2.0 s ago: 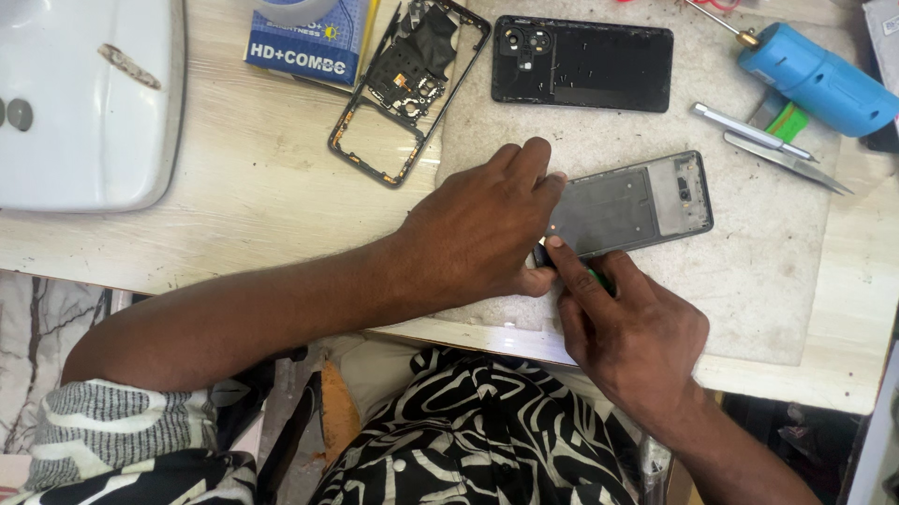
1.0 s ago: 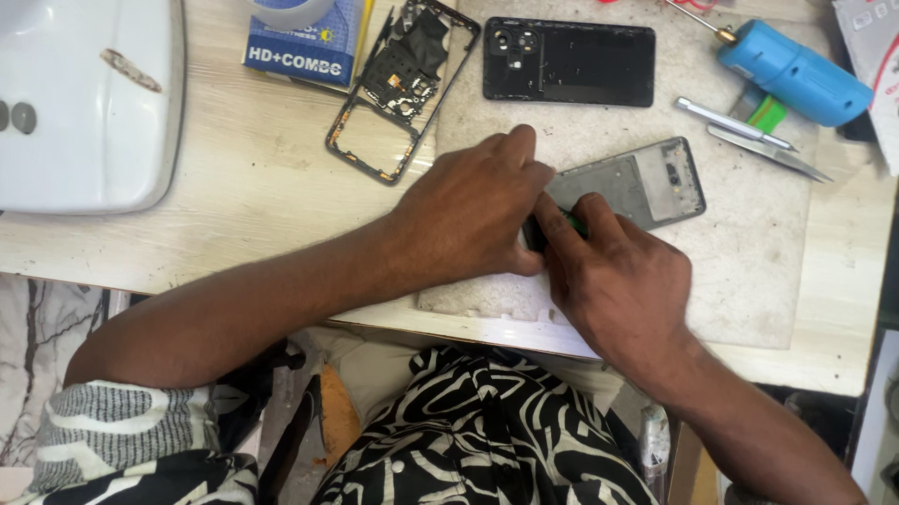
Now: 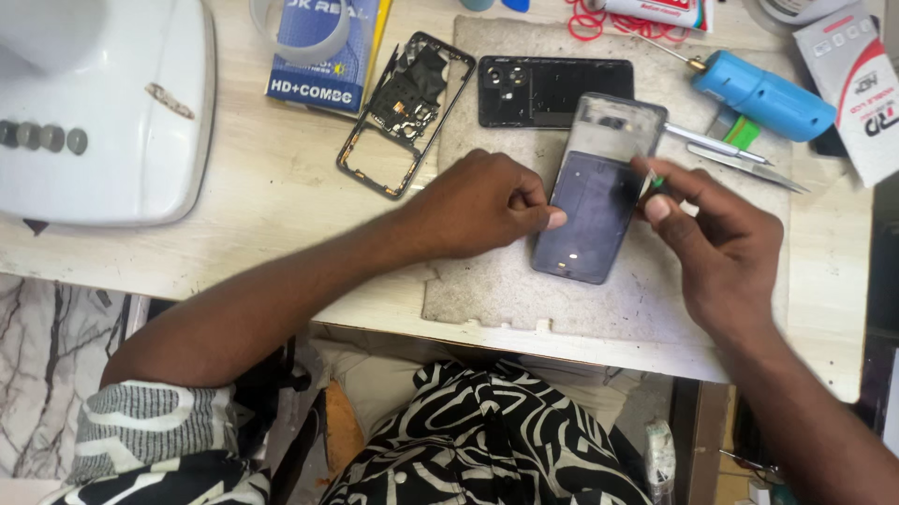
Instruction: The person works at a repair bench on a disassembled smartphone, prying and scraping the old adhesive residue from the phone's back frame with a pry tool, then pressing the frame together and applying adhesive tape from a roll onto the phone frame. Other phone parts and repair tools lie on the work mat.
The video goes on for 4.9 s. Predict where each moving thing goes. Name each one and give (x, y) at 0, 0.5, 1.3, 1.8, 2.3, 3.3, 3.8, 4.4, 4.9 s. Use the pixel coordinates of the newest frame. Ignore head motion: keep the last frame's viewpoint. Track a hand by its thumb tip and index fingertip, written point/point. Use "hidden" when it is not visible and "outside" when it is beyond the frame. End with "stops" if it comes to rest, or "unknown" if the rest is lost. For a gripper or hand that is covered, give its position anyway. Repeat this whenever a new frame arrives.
black and grey smartphone body: (600, 189) (574, 201) (584, 206) (578, 204) (572, 200) (541, 233) stops
green-handled metal pry tool: (657, 188) (608, 281) (577, 301) (613, 265) (653, 238) (622, 303) (622, 307) (623, 307) (606, 342)
left hand: (557, 224)/(534, 227) (551, 243)/(551, 187) (545, 258)/(555, 196) (558, 185)/(543, 139) (566, 182)/(538, 88) (547, 338)/(500, 184) stops
right hand: (651, 210)/(650, 168) (599, 298)/(557, 273) (568, 332)/(544, 280) (613, 277)/(602, 249) (629, 246)/(625, 205) (622, 333)/(578, 312) (618, 337)/(584, 316) (617, 340)/(582, 319) (592, 364)/(566, 332)

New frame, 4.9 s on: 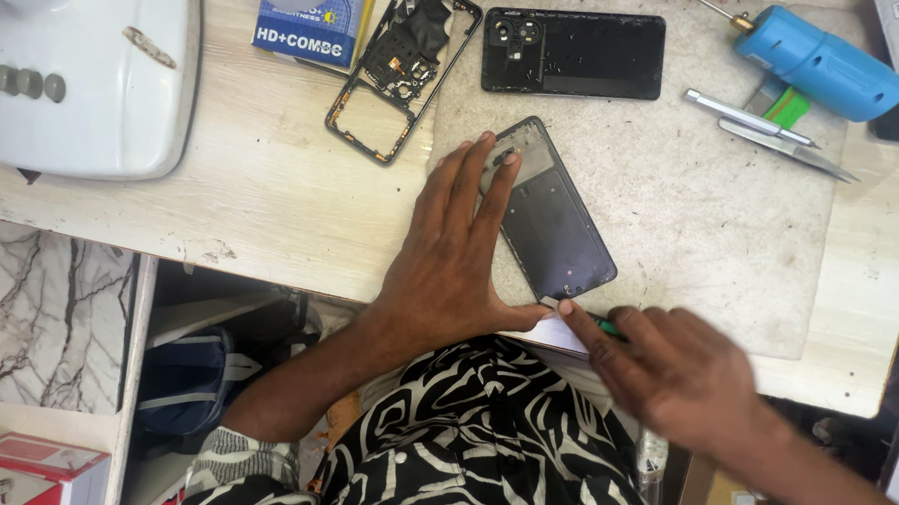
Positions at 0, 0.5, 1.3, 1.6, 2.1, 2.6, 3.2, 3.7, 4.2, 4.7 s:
black and grey smartphone body: (551, 209) (556, 211) (551, 211) (543, 160) (551, 203) (562, 200) (579, 207) (578, 222) stops
green-handled metal pry tool: (608, 327) (584, 295) (575, 278) (519, 190) (558, 248) (587, 219) (621, 185) (602, 244) (584, 256) (583, 260)
left hand: (547, 321)/(504, 157) (549, 315)/(519, 162) (545, 309)/(505, 142) (543, 309)/(499, 140) (554, 300)/(495, 136) (527, 245)/(482, 99) (513, 267)/(502, 134) (508, 273)/(514, 165) (502, 274)/(517, 172) (510, 283)/(518, 171)
right hand: (592, 347)/(566, 314) (564, 319)/(549, 268) (557, 314)/(537, 251) (531, 232)/(507, 171) (559, 286)/(530, 221) (552, 248)/(593, 155) (581, 276)/(611, 177) (619, 259)/(538, 243) (580, 283)/(527, 260) (578, 286)/(526, 261)

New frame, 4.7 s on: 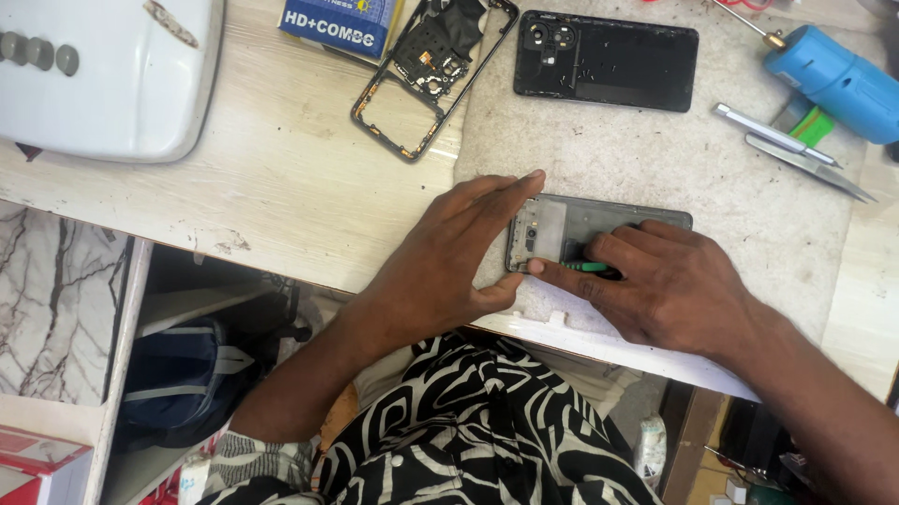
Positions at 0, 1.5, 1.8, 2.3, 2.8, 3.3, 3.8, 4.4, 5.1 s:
black and grey smartphone body: (596, 236) (607, 233) (605, 233) (605, 226) (613, 211) (599, 208) (630, 205) (704, 81) (642, 222)
green-handled metal pry tool: (593, 267) (560, 286) (573, 288) (560, 287) (549, 227) hidden hidden hidden hidden
left hand: (520, 286)/(536, 174) (520, 285)/(530, 188) (518, 288)/(528, 188) (524, 279)/(527, 186) (534, 273)/(521, 182) (540, 271)/(533, 151) (618, 192)/(575, 202) (636, 114)/(686, 102) (567, 239)/(527, 254)
right hand: (586, 292)/(536, 265) (569, 318)/(533, 262) (580, 322)/(534, 269) (566, 322)/(537, 255) (546, 265)/(531, 198) (629, 272)/(628, 200) (707, 216)/(716, 194) (756, 132)/(713, 80) (727, 277)/(677, 202)

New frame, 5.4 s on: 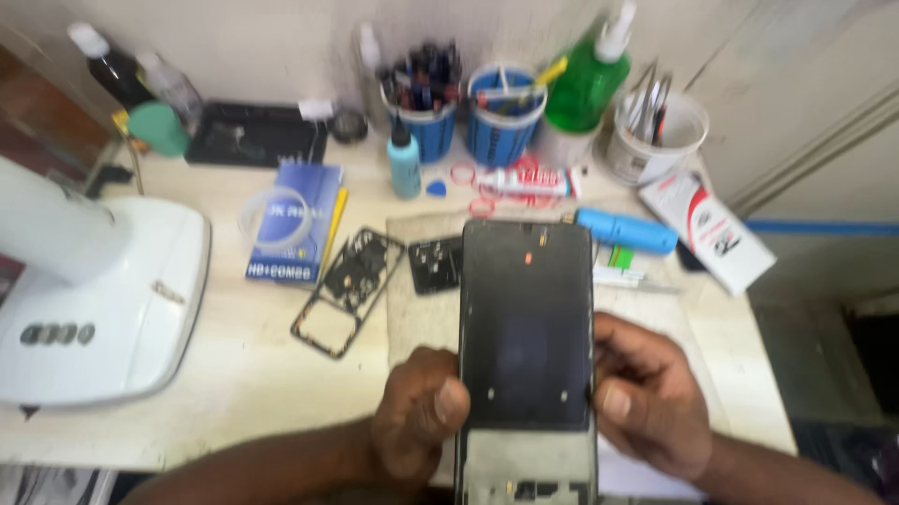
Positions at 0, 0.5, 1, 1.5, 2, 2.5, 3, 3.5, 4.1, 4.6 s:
black and grey smartphone body: (527, 368) (533, 283) (544, 274) (561, 283) (581, 305) (591, 318) (591, 326) (584, 332) (503, 333) (475, 313)
left hand: (461, 409)/(468, 416) (460, 298)/(462, 346) (481, 291)/(493, 343) (493, 318)/(512, 361) (506, 353)/(526, 389) (514, 366)/(527, 397) (515, 376)/(521, 407) (515, 395)/(524, 411) (443, 290)/(519, 242) (397, 231)/(476, 237)
right hand: (616, 396)/(560, 343) (614, 290)/(558, 271) (620, 286)/(567, 267) (638, 299)/(587, 279) (664, 328)/(601, 297) (678, 352)/(617, 321) (681, 357)/(616, 323) (667, 358)/(605, 324) (553, 346)/(535, 327) (594, 310)/(613, 302)

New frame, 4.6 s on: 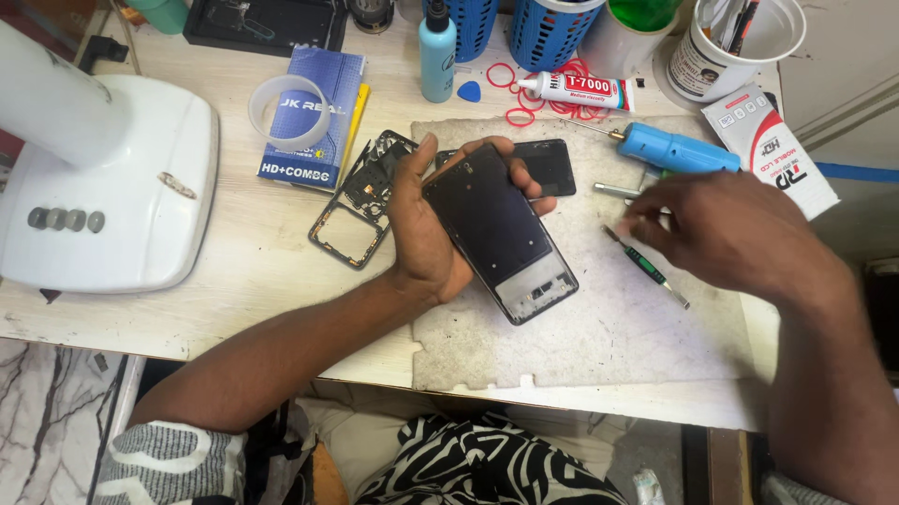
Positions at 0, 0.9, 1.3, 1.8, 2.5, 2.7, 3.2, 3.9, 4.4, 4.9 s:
black and grey smartphone body: (500, 233) (502, 252) (507, 259) (517, 259) (525, 262) (518, 257) (505, 247) (516, 256) stops
green-handled metal pry tool: (646, 265) (563, 308) (548, 280) (539, 299) (504, 273) (485, 266) (463, 279) (479, 263) (480, 259) (472, 272)
left hand: (423, 136)/(509, 150) (450, 156)/(533, 165) (459, 165)/(543, 174) (473, 176)/(545, 187) (489, 199)/(545, 208) (480, 203)/(534, 205) (465, 198)/(509, 183) (470, 192)/(542, 201) (478, 206)/(535, 202) (486, 209)/(542, 205)
right hand: (622, 242)/(642, 235) (557, 305)/(559, 286) (562, 304)/(515, 262) (539, 320)/(498, 268) (519, 310)/(494, 268) (512, 313)/(487, 272) (483, 320)/(466, 278) (499, 309)/(490, 280) (503, 298)/(497, 268) (499, 312)/(488, 280)

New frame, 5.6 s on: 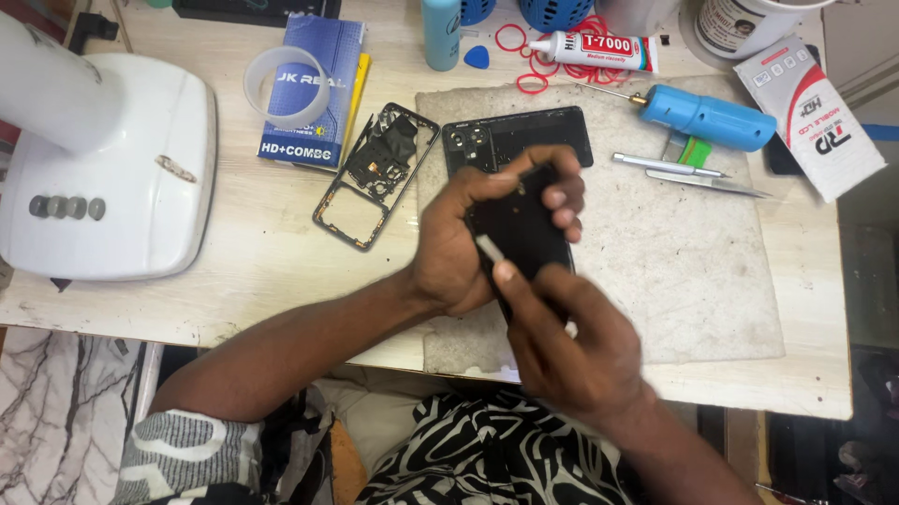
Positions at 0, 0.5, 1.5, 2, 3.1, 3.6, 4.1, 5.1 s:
black and grey smartphone body: (528, 247) (522, 265) (520, 282) (519, 280) (507, 253) (527, 296) (530, 312) (512, 298)
green-handled metal pry tool: (494, 255) (569, 260) (557, 237) (559, 247) (557, 254) (569, 251) (568, 258) (670, 247)
left hand: (504, 179)/(564, 182) (473, 177)/(580, 175) (492, 209)/(582, 202) (487, 211)/(581, 202) (455, 185)/(539, 172) (499, 227)/(589, 217) (498, 249)/(592, 245) (489, 185)/(589, 202)
right hand: (529, 308)/(512, 276) (587, 303)/(585, 277) (571, 277)/(567, 247) (576, 290)/(571, 259) (569, 291)/(570, 264) (579, 293)/(582, 263) (584, 300)/(583, 266) (680, 280)/(685, 252)

